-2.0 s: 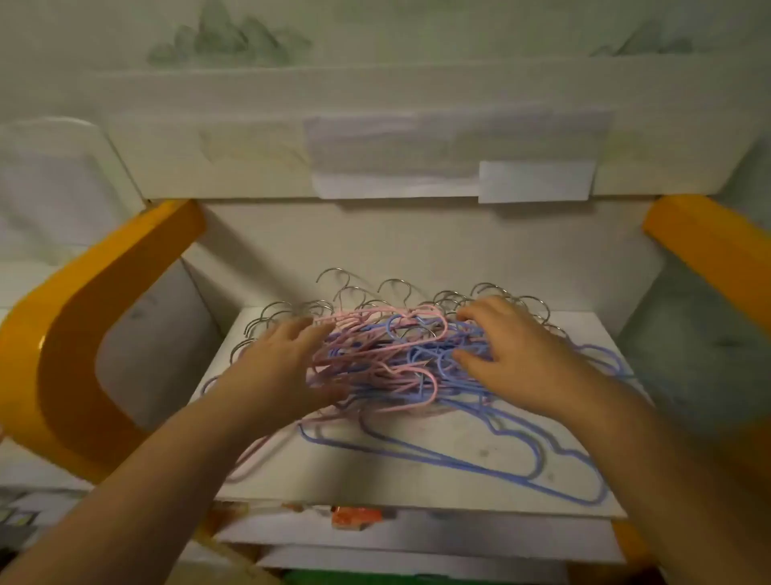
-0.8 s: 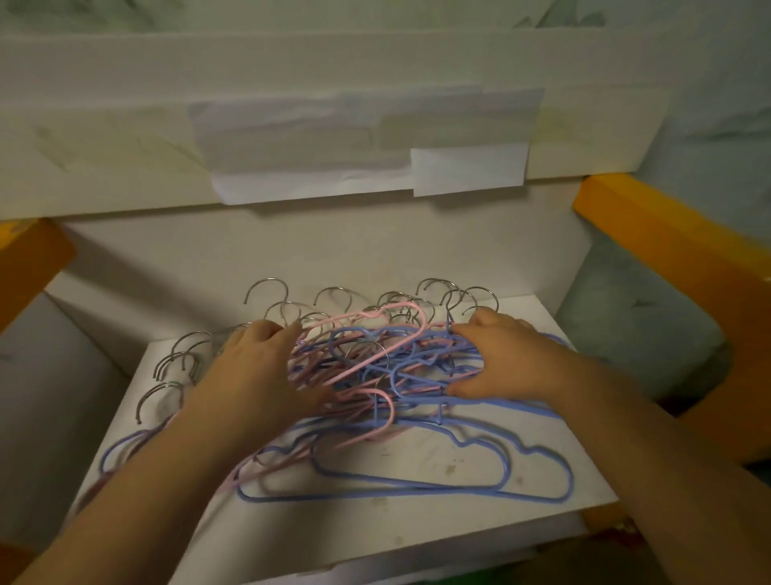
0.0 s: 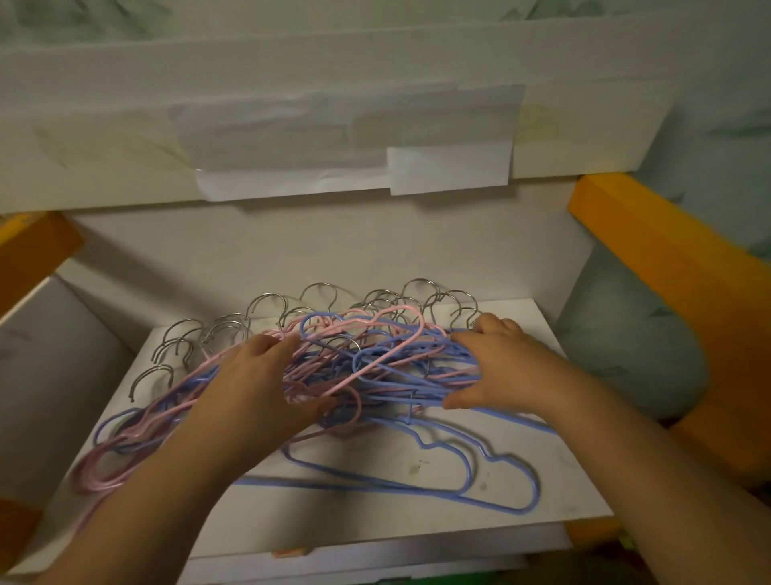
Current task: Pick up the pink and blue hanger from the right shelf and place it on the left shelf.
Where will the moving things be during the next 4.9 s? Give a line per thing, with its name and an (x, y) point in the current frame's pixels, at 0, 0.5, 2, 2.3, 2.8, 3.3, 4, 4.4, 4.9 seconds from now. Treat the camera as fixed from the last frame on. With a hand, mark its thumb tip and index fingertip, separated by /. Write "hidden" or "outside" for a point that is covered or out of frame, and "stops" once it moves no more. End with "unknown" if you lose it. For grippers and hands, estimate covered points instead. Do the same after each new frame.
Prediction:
pink hanger: (289, 368) (288, 363) hidden outside outside outside outside stops
blue hanger: (467, 372) (477, 357) outside outside outside outside outside stops
left hand: (334, 403)/(302, 344) (340, 395)/(288, 330) unknown
right hand: (441, 405)/(444, 333) (452, 387)/(466, 332) outside outside outside outside outside outside outside

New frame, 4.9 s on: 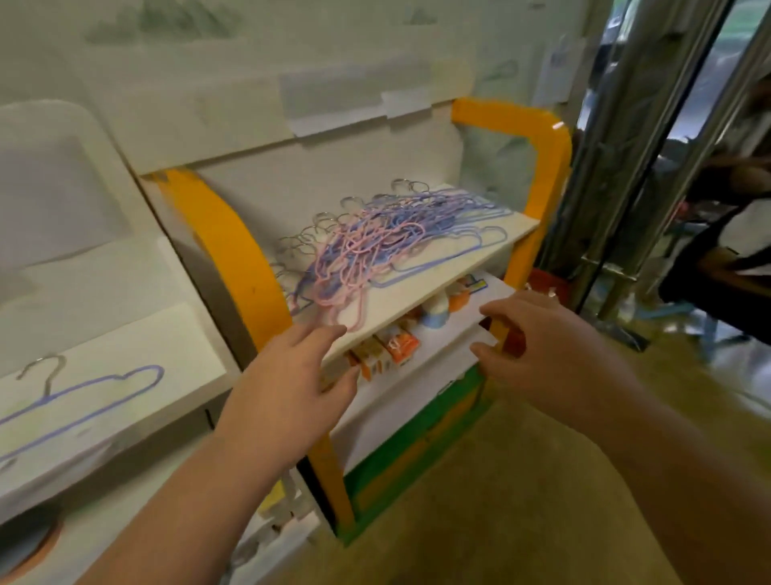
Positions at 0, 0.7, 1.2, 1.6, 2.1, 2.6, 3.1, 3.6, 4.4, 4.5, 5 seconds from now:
pink hanger: hidden (363, 254) (367, 236) (373, 235) (366, 233) (371, 232) (397, 244) (266, 572) outside outside outside
blue hanger: hidden hidden (432, 188) (433, 196) (427, 191) (423, 196) (431, 198) (379, 310) (12, 451) outside outside
left hand: (359, 369)/(348, 322) (392, 271)/(363, 242) (388, 251)/(354, 226) (397, 251)/(361, 225) (389, 244)/(350, 220) (393, 247)/(356, 210) (421, 265)/(379, 209) (339, 572)/(217, 541) outside outside outside
right hand: (471, 347)/(474, 304) (448, 232)/(444, 215) (433, 205)/(424, 195) (432, 210)/(418, 188) (432, 203)/(410, 187) (428, 212)/(410, 190) (435, 222)/(412, 185) (404, 343)/(342, 284) (6, 490)/outside outside outside

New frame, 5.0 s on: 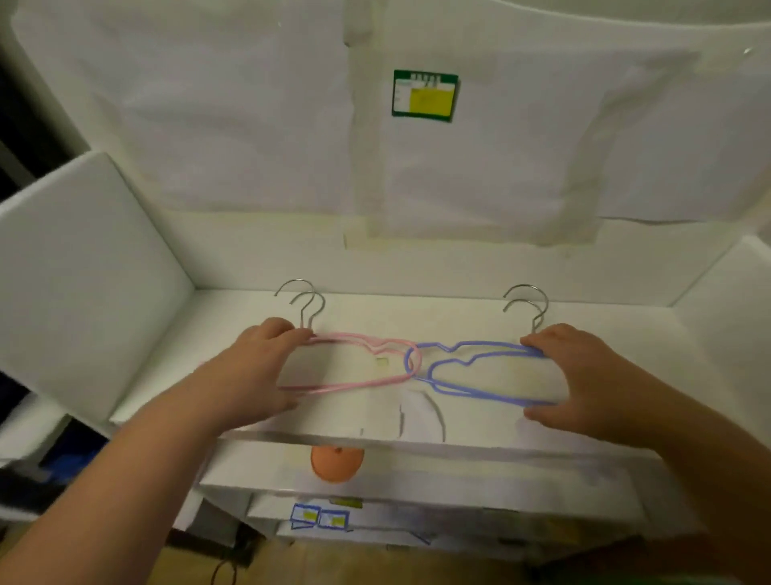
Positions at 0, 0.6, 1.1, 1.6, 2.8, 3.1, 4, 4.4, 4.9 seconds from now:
blue hanger: (530, 374) (541, 381) (543, 383) (558, 388) stops
left hand: (300, 405)/(314, 331) (299, 396)/(319, 332) (352, 398)/(359, 340) (431, 427)/(424, 357) outside unknown
right hand: (521, 412)/(517, 339) (530, 416)/(528, 339) (546, 414)/(532, 349) (576, 413)/(563, 348) unknown

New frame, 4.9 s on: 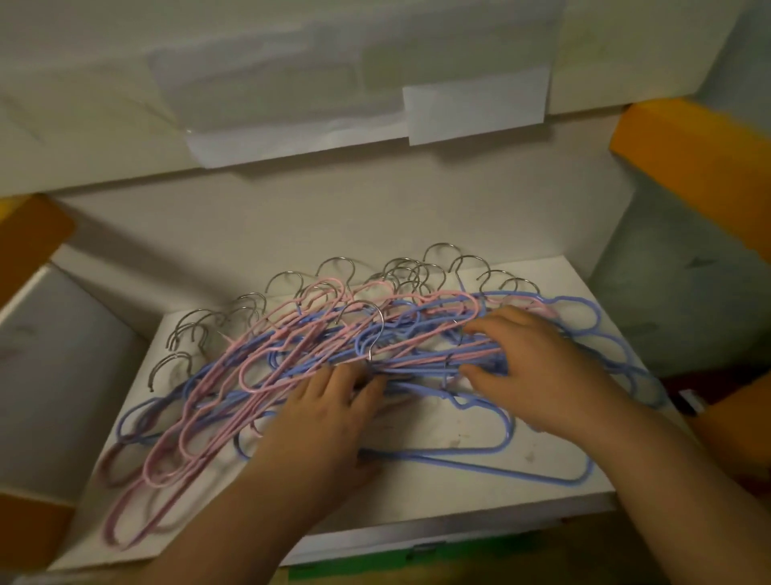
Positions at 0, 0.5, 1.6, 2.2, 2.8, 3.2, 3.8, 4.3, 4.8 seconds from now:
blue hanger: (371, 420) (305, 412) (232, 361) (127, 577) outside outside outside outside outside
pink hanger: (464, 350) (458, 331) (383, 347) (458, 556) outside outside outside outside outside
left hand: (371, 477)/(379, 388) (326, 471)/(314, 366) (222, 406)/(216, 323) outside/(79, 558) unknown
right hand: (461, 364)/(457, 325) (444, 341)/(439, 304) (363, 382)/(386, 319) outside/(454, 469) outside outside outside outside outside

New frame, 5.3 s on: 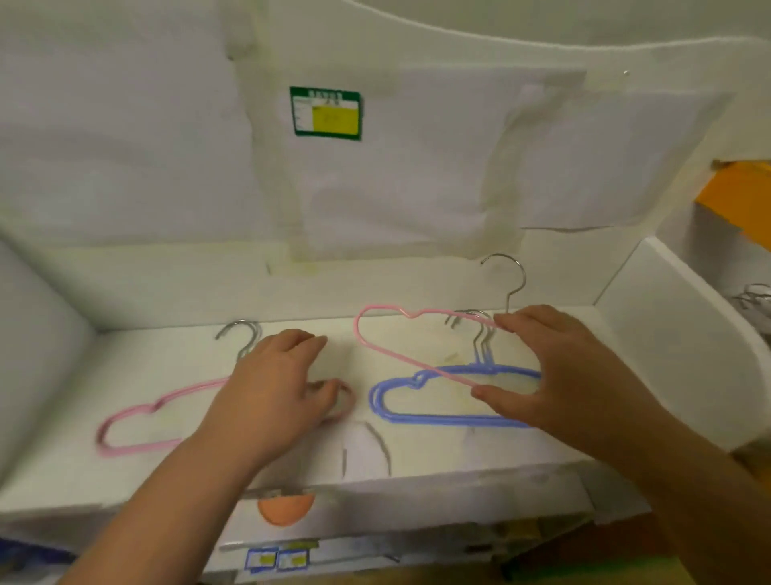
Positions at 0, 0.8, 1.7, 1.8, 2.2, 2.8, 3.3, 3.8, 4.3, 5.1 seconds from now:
pink hanger: (494, 355) (229, 404) (237, 406) stops
left hand: (336, 382)/(322, 340) (55, 480)/(43, 420) (472, 427)/(465, 348) (597, 477)/(581, 393) outside outside outside outside outside outside
right hand: (471, 397)/(489, 321) (194, 444)/(220, 384) outside outside outside outside outside outside outside outside

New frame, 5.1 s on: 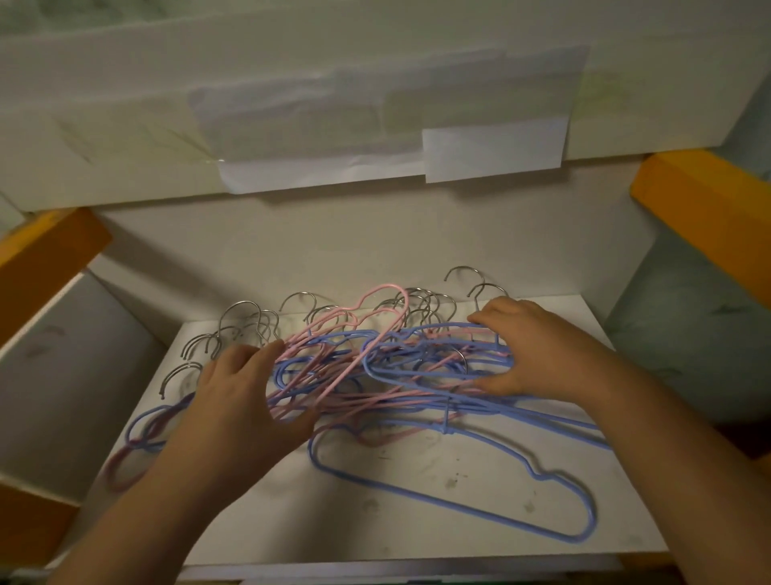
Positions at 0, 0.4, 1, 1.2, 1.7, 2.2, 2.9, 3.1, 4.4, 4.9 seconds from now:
pink hanger: (287, 376) (295, 380) (307, 373) (305, 373) (255, 409) outside outside outside outside outside
blue hanger: (488, 356) (485, 363) (485, 364) (494, 365) (454, 375) (242, 582) outside outside outside outside
left hand: (318, 417)/(286, 342) (327, 424)/(291, 347) (337, 416)/(302, 344) (333, 414)/(299, 343) (282, 460)/(248, 367) outside outside outside outside outside
right hand: (471, 387)/(464, 318) (479, 398)/(475, 318) (487, 404)/(479, 344) (492, 405)/(483, 337) (438, 428)/(437, 347) outside/(229, 510) outside outside outside outside

